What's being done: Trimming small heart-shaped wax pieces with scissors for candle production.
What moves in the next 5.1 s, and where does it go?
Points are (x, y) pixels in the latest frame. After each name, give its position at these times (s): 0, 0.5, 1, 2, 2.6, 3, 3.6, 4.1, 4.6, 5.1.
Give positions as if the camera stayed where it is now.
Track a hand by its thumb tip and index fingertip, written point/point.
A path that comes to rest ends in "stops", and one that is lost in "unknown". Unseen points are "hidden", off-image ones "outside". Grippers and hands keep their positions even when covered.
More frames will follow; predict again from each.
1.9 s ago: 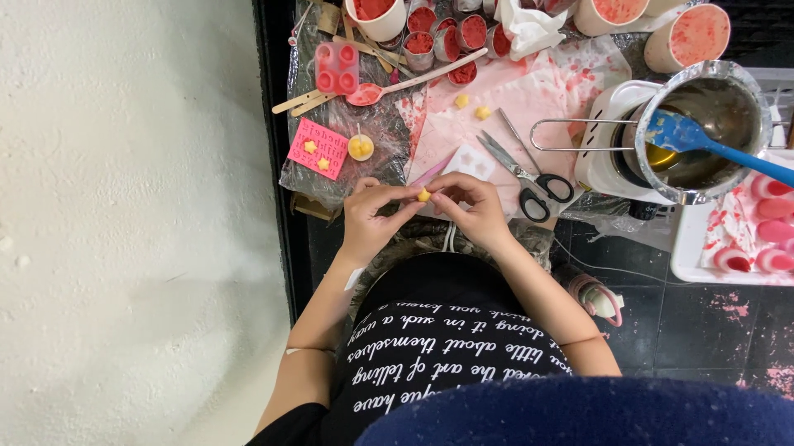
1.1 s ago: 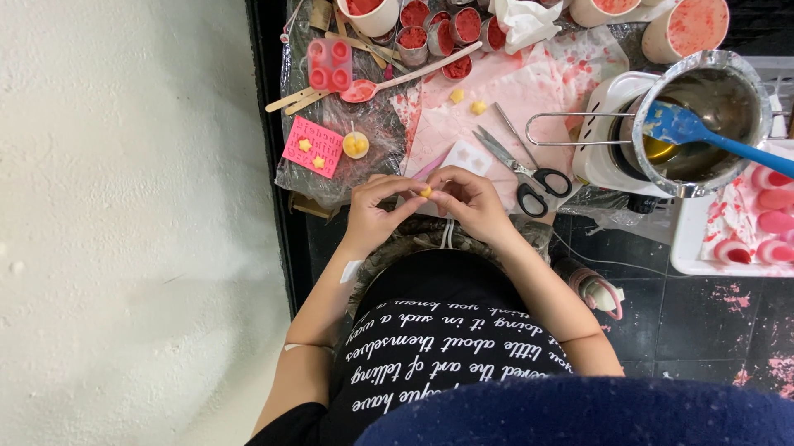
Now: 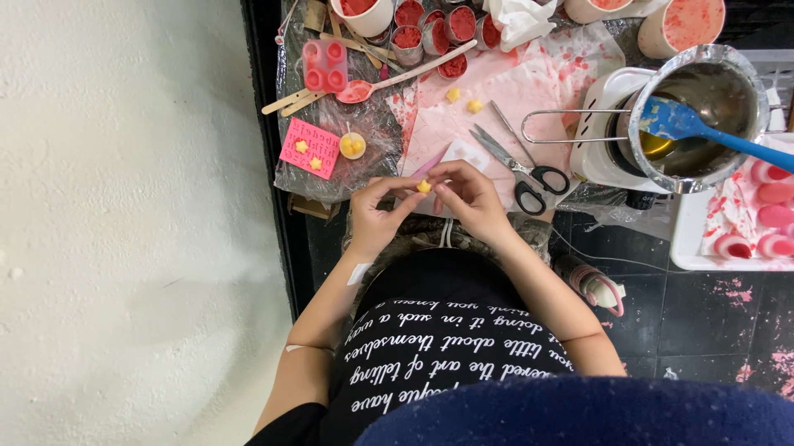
yellow wax star: (423, 187) (421, 172) (447, 166) (447, 167) (448, 166) (446, 165) (450, 161) (448, 163) (450, 163) hidden
left hand: (422, 196)/(419, 182) (424, 181)/(420, 165) (446, 179)/(450, 161) (438, 182)/(438, 175) (435, 180)/(439, 169) (438, 177)/(437, 169) (436, 179)/(437, 170) (436, 179)/(438, 170) (437, 181)/(442, 168) (437, 178)/(446, 159)
right hand: (439, 189)/(431, 175) (463, 172)/(464, 166) (468, 176)/(468, 167) (457, 182)/(454, 174) (453, 186)/(452, 173) (454, 185)/(453, 168) (455, 182)/(451, 163) (464, 190)/(449, 163) (455, 183)/(454, 168) (455, 184)/(457, 164)

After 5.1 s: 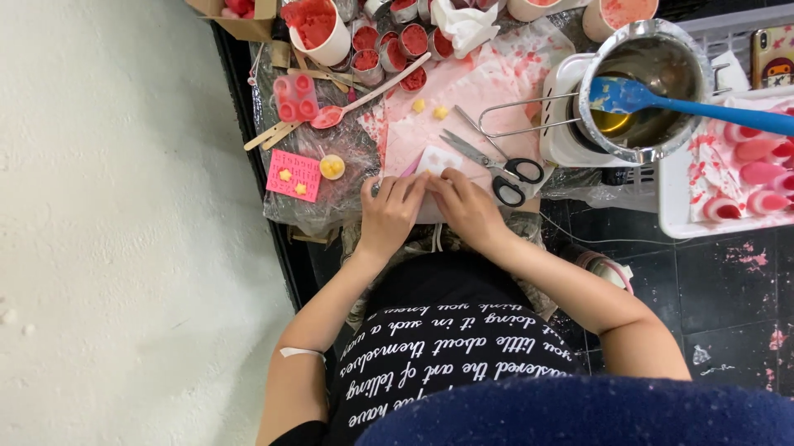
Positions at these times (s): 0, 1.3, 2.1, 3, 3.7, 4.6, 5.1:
yellow wax star: hidden (429, 177) (438, 175) (444, 168) (411, 186) (289, 172) (292, 176)
white silicone mold: (438, 166) (441, 170) (448, 169) (448, 168) (437, 168) (416, 171) (413, 172)
left hand: (418, 192)/(424, 173) (418, 190)/(416, 173) (433, 188)/(419, 162) (429, 190)/(421, 163) (412, 192)/(408, 180) (281, 176)/(277, 167) (296, 181)/(291, 174)
right hand: (436, 195)/(434, 176) (440, 198)/(428, 179) (448, 193)/(458, 168) (450, 175)/(454, 169) (448, 174)/(450, 165) (440, 177)/(441, 168) (439, 177)/(440, 169)

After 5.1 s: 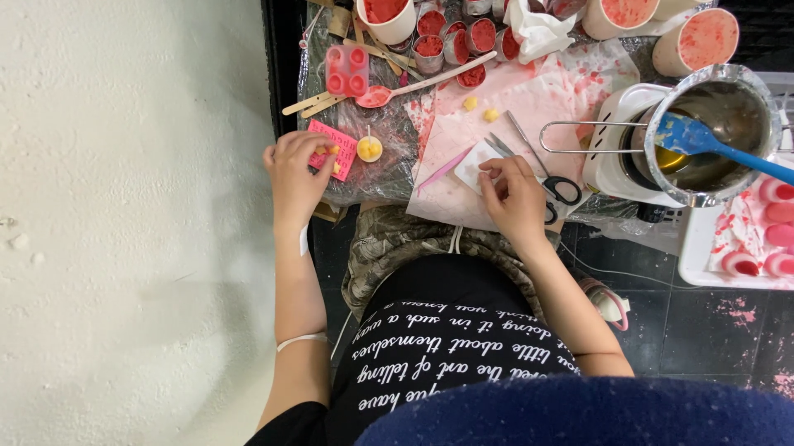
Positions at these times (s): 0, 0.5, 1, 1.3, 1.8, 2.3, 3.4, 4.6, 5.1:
yellow wax star: (333, 150) (353, 167) (424, 204) (430, 206) (432, 198) (330, 153) (343, 148) stops
yellow wax star: (470, 103) (470, 103) (470, 103) (470, 103) (470, 103) (470, 103) (458, 155) (447, 159) (455, 152)
black-handled scissors: (533, 176) (533, 176) (533, 176) (533, 176) (533, 176) (533, 176) (533, 176) (527, 185) (538, 209)
left hand: (333, 156)/(329, 148) (355, 174)/(350, 158) (424, 215)/(425, 194) (431, 215)/(434, 196) (431, 208)/(430, 188) (333, 162)/(324, 149) (462, 166)/(466, 139) (457, 168)/(455, 147) (459, 161)/(464, 143)
right hand: (482, 176)/(485, 169) (457, 193)/(456, 189) (436, 205)/(435, 197) (442, 204)/(441, 198) (447, 202)/(438, 196) (475, 134)/(485, 103) (473, 155)/(464, 154) (531, 214)/(542, 184) (547, 235)/(558, 196)

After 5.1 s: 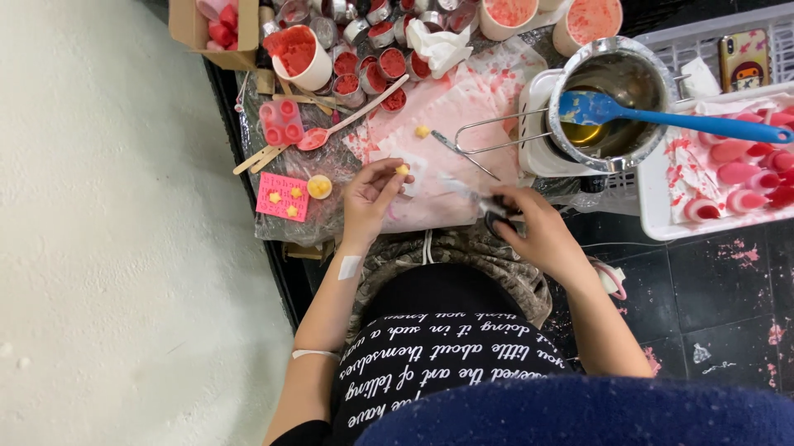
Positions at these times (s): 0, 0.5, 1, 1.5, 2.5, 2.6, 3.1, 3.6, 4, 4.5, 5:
yellow wax star: (402, 170) (576, 139) (637, 126) (633, 124) (626, 125) (622, 123) (619, 145) (616, 151) (616, 150) (611, 143) (599, 145)
black-handled scissors: (486, 204) (578, 213) (585, 205) (581, 205) (594, 203) (609, 198) (665, 127) (652, 121) (650, 121) (664, 122) (653, 114)
left hand: (401, 179)/(402, 162) (555, 153)/(566, 125) (608, 142)/(625, 118) (606, 139)/(622, 116) (600, 138)/(616, 119) (596, 134)/(615, 115) (597, 154)/(619, 137) (595, 160)/(619, 144) (593, 162)/(612, 146) (585, 159)/(602, 137) (586, 162)/(595, 134)
right hand: (496, 227)/(494, 189) (554, 236)/(571, 201) (560, 231)/(581, 199) (561, 234)/(578, 203) (573, 237)/(580, 205) (580, 233)/(594, 200) (611, 161)/(647, 128) (605, 156)/(634, 125) (602, 156)/(633, 125) (615, 149)/(656, 120) (614, 140)/(659, 111)

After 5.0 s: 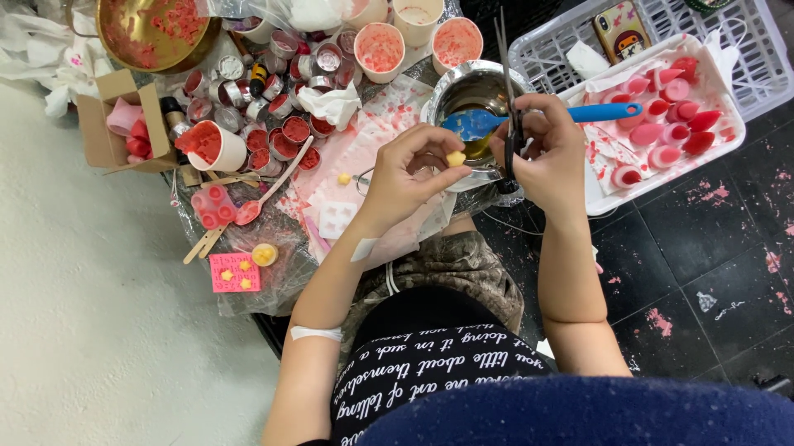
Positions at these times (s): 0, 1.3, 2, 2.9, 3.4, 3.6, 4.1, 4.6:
yellow wax star: (455, 159) (450, 141) (454, 136) (461, 145) (461, 149) (463, 153) (395, 192) (216, 278)
black-handled scissors: (512, 109) (510, 107) (519, 109) (508, 118) (517, 103) (516, 105) (495, 150) (387, 238)
left hand: (464, 171)/(462, 144) (458, 156)/(464, 120) (457, 147)/(449, 101) (468, 153)/(454, 113) (469, 157)/(456, 118) (472, 163)/(465, 136) (415, 200)/(391, 178) (230, 274)/(209, 274)
right hand: (491, 140)/(515, 106) (490, 137)/(519, 105) (493, 146)/(524, 104) (484, 151)/(500, 117) (500, 121)/(526, 94) (503, 121)/(526, 97) (465, 175)/(481, 125) (406, 253)/(391, 227)

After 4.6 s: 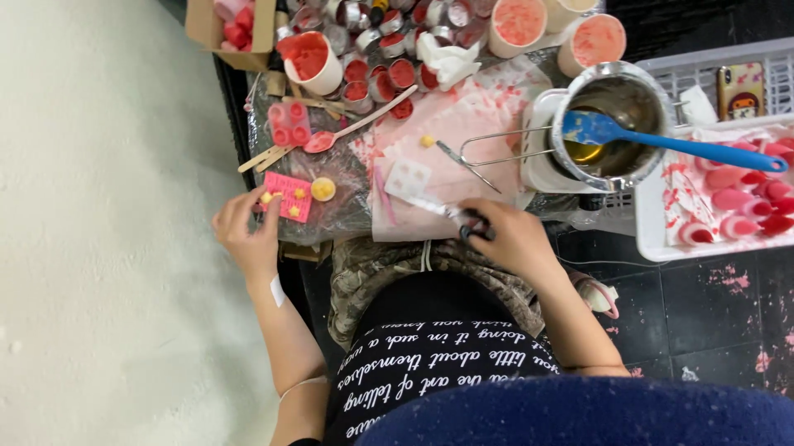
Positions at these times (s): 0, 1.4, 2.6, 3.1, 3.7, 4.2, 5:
yellow wax star: (267, 197) (283, 184) stops
yellow wax star: (427, 141) (427, 141) (427, 143) (434, 134) (537, 117) (576, 124) (598, 130)
black-handled scissors: (454, 214) (464, 194) (473, 193) (476, 211) (534, 206) (555, 206) (562, 202)
left hand: (280, 198)/(263, 190) (394, 197)/(394, 178) (431, 152)/(429, 138) (441, 142)/(440, 126) (532, 127)/(542, 104) (570, 136)/(583, 111) (592, 140)/(606, 116)
right hand: (468, 235)/(463, 205) (463, 218)/(476, 192) (471, 217)/(484, 191) (475, 235)/(482, 203) (518, 235)/(533, 206) (537, 231)/(550, 205) (543, 230)/(557, 206)

